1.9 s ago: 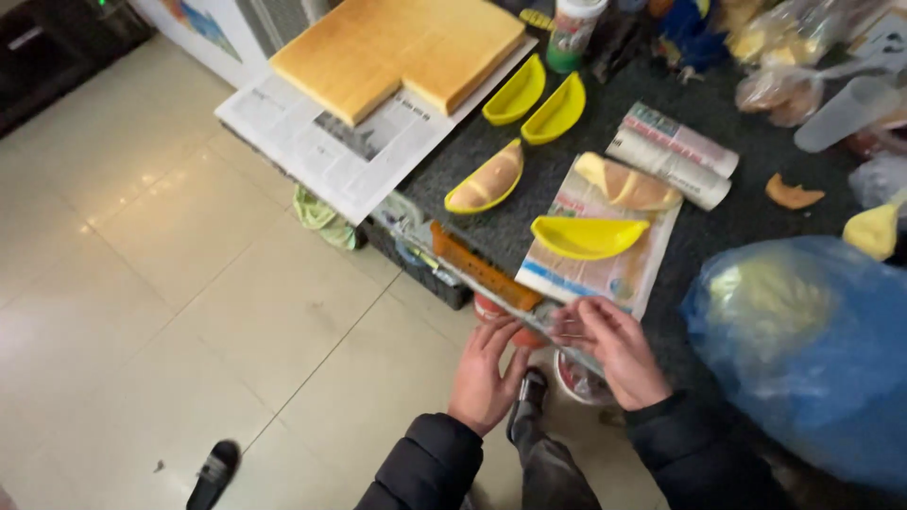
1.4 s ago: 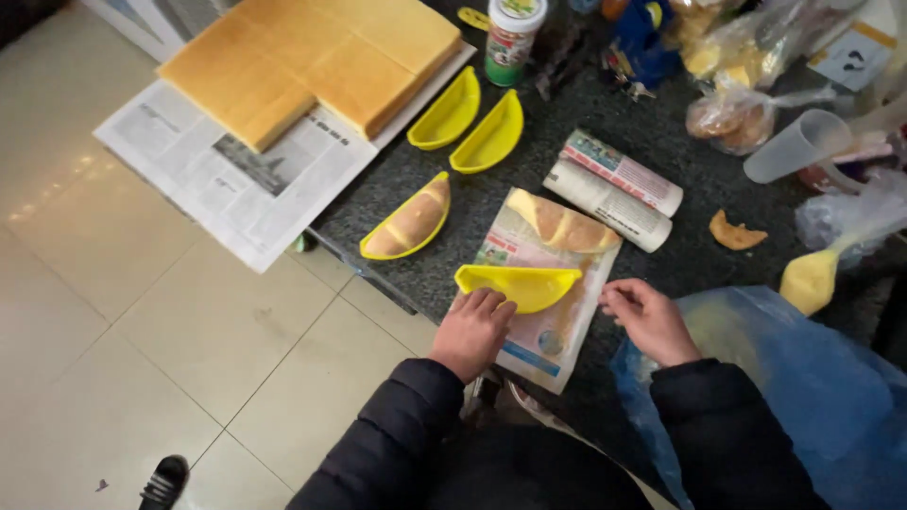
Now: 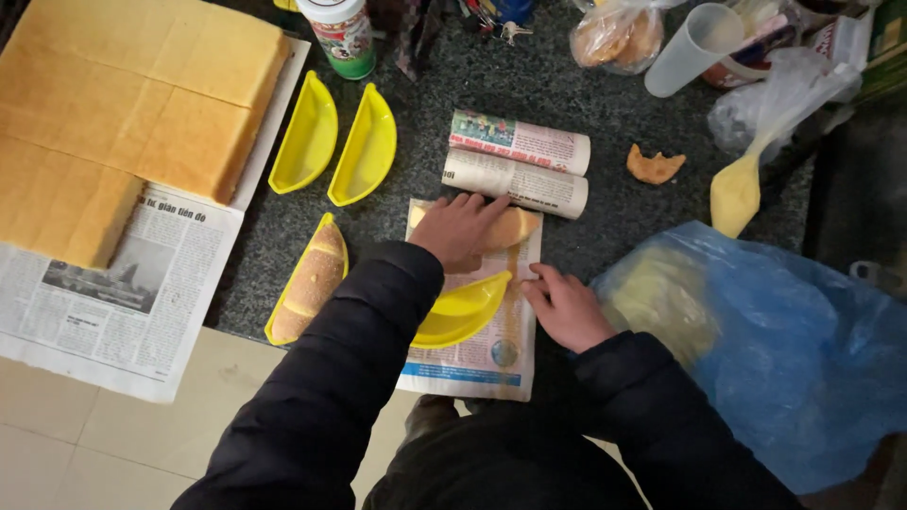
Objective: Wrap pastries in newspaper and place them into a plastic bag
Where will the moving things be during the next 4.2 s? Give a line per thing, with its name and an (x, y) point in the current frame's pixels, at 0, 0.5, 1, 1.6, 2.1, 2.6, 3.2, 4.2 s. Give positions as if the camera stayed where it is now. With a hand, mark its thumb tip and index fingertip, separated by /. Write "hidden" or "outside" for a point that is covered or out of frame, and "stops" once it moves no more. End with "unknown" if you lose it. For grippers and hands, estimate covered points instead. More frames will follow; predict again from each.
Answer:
striped crescent pastry: (482, 227) (458, 235) (450, 317) (428, 331) (423, 332) (427, 332) stops
yellow banana-shaped plastic tray: (456, 313) (456, 313) (456, 313) (447, 327) stops
left hand: (474, 259)/(508, 197) (465, 266)/(485, 189) (465, 344)/(478, 273) (426, 370)/(394, 297) (420, 356)/(380, 297) (389, 348)/(380, 328) (413, 351)/(375, 296) (421, 361)/(390, 295)
right hand: (525, 287)/(531, 269) (524, 280)/(532, 271) (562, 249)/(545, 252) (474, 342)/(451, 275) (465, 340)/(447, 292) (470, 338)/(447, 290) (459, 355)/(437, 289) (467, 341)/(461, 300)

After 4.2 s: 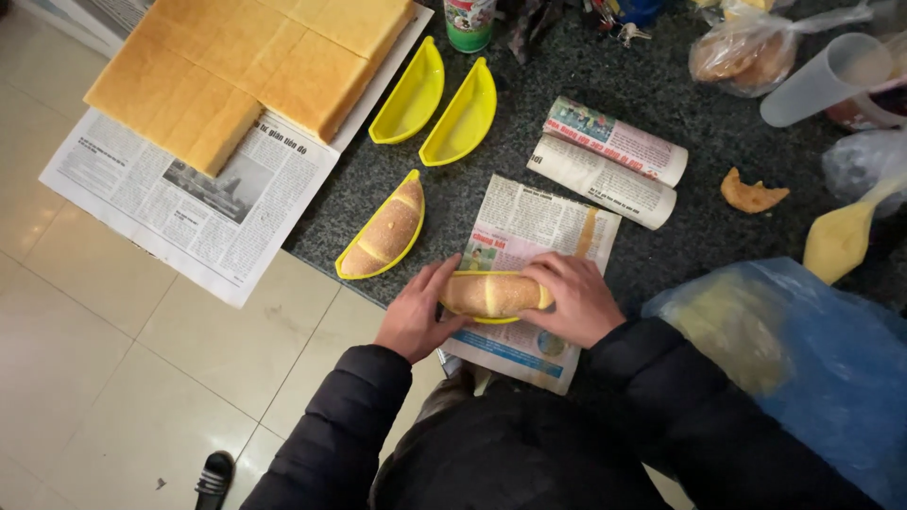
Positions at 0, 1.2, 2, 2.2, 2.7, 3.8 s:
left hand: (472, 323)/(457, 255) (551, 298)/(551, 285) (512, 313)/(512, 274) (509, 316)/(512, 273) (510, 315)/(511, 279) (468, 327)/(466, 268)
right hand: (518, 317)/(522, 276) (552, 273)/(553, 275) (543, 305)/(540, 264) (540, 304)/(534, 264) (534, 295)/(534, 276) (543, 280)/(542, 263)

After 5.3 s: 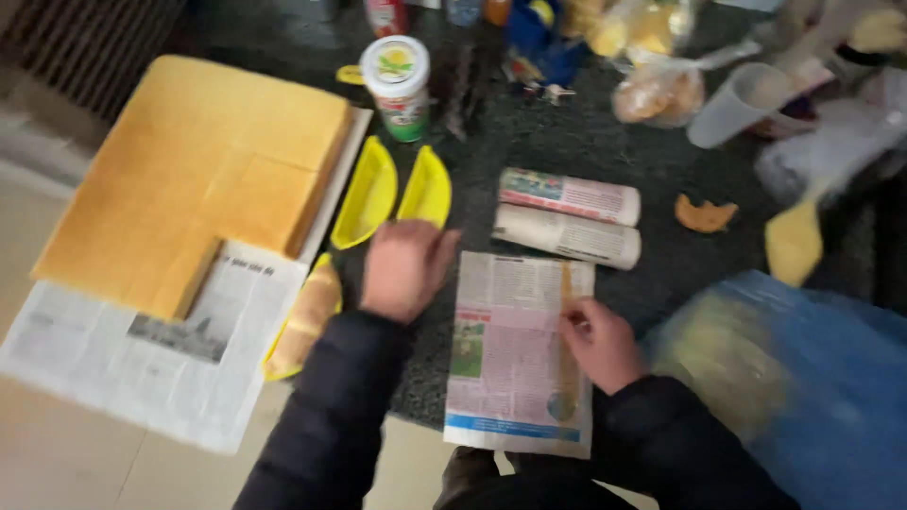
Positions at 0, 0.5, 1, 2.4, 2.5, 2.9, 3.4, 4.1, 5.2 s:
newspaper wrapper with pink print: (570, 195) (578, 195) (571, 188) (530, 287) (530, 291) (532, 300) (538, 270) (526, 355) (521, 355)
left hand: (457, 238)/(437, 251) (572, 213)/(598, 169) (555, 211)/(613, 157) (540, 298)/(567, 277) (540, 306)/(567, 281) (528, 306)/(536, 266) (531, 223)/(528, 228) (508, 455)/(504, 447) (539, 376)/(533, 372)
right hand: (561, 324)/(567, 314) (547, 344)/(549, 308) (543, 351)/(542, 317) (540, 365)/(549, 344) (552, 351)/(554, 335) (537, 360)/(545, 332) (518, 318)/(534, 293) (624, 325)/(617, 336) (567, 368)/(567, 360)

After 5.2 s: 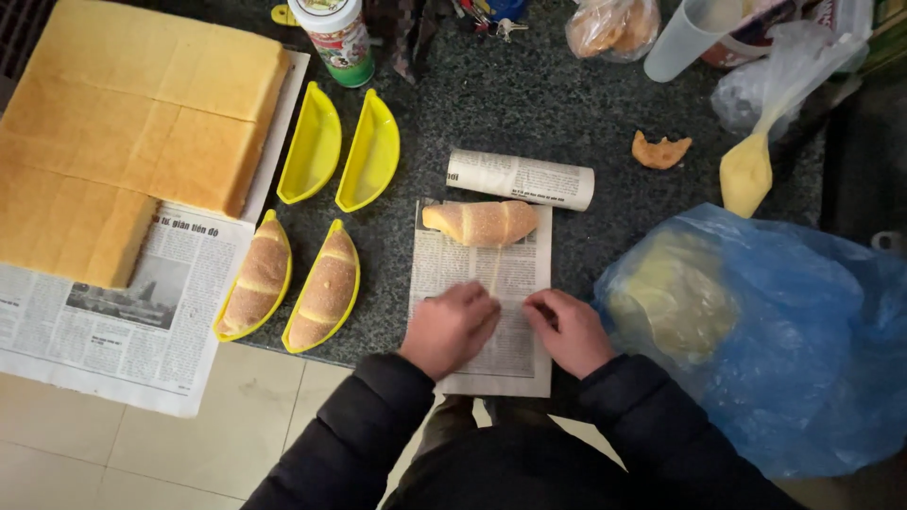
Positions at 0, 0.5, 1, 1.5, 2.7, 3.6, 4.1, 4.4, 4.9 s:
striped crescent pastry: (480, 222) (491, 225) (492, 232) (491, 235) (488, 241) stops
left hand: (494, 317)/(488, 314) (524, 200)/(522, 193) (523, 200)/(528, 192) (529, 199)/(534, 190) (506, 207)/(508, 205) (470, 218)/(461, 220) (389, 185)/(409, 173) (383, 195)/(383, 176) (388, 193)/(383, 191)
right hand: (525, 309)/(526, 303) (518, 239)/(522, 206) (507, 261)/(517, 218) (507, 261)/(518, 220) (510, 263)/(514, 228) (511, 273)/(513, 235) stops

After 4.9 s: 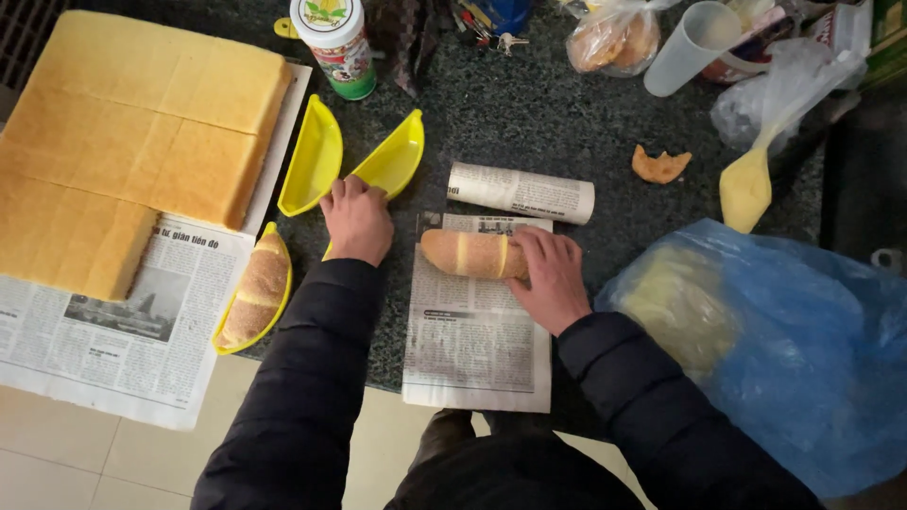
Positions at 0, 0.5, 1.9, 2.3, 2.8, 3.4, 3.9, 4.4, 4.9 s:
striped crescent pastry: (480, 254) (480, 252) (481, 241) (484, 241) (482, 227) (481, 315) (475, 332) (467, 335) (462, 335)
yellow banana-shaped plastic tray: (385, 166) (393, 167) (476, 327) (471, 332) (471, 332) (471, 332) (469, 342) (466, 352) (462, 344)
left hand: (385, 203)/(381, 201) (387, 212)/(375, 203) (472, 355)/(489, 278) (475, 261)/(523, 198) (476, 257)/(503, 172) (478, 353)/(498, 270) (472, 373)/(469, 293) (441, 362)/(424, 291) (428, 357)/(412, 310)
right hand: (510, 283)/(513, 243) (509, 282)/(513, 242) (564, 260)/(574, 234) (570, 300)/(570, 283) (557, 313)/(562, 287) (587, 296)/(582, 271) (509, 359)/(506, 291) (492, 360)/(494, 305) (493, 356)/(487, 318)

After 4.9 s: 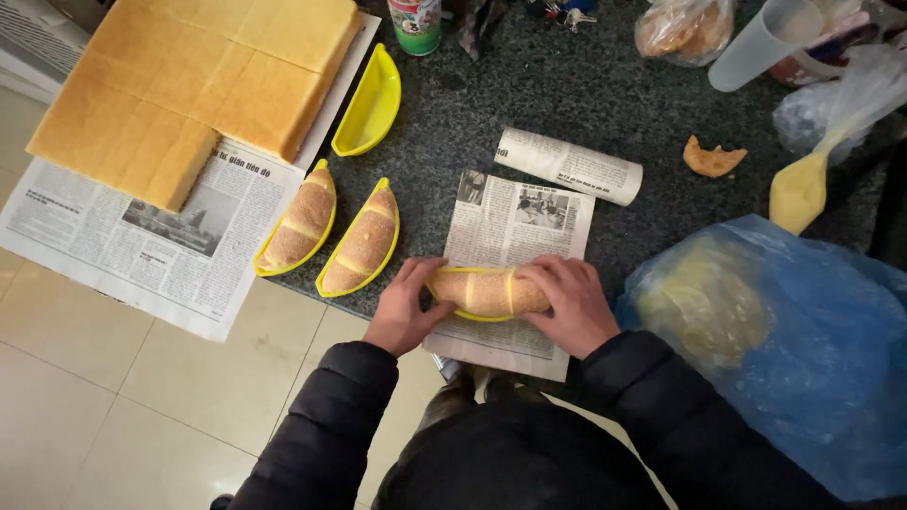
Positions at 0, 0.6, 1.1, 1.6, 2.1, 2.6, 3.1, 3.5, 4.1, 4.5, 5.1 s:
striped crescent pastry: (492, 290) (495, 291) (490, 287) (486, 278) (484, 278) (482, 280) (487, 290) (490, 279) (489, 278) (490, 277) (482, 233)
yellow banana-shaped plastic tray: (490, 300) (494, 296) (488, 290) (486, 282) (483, 281) (481, 283) (487, 292) (489, 282) (489, 281) (491, 278) (485, 235)
left hand: (456, 307)/(447, 260) (456, 309)/(453, 250) (539, 310)/(557, 267) (526, 296)/(532, 274) (531, 295)/(521, 287) (528, 288)/(522, 284) (468, 262)/(481, 248) (444, 307)/(436, 249) (448, 282)/(438, 266) (444, 289)/(441, 255) (471, 277)/(482, 192)
right hand: (519, 316)/(519, 277) (552, 289)/(563, 246) (550, 276)/(547, 273) (545, 282)/(545, 276) (540, 283)/(540, 277) (538, 280)/(538, 276) (539, 278)/(537, 270) (554, 266)/(548, 257) (523, 295)/(529, 254) (530, 283)/(540, 249) (599, 233)/(584, 271)

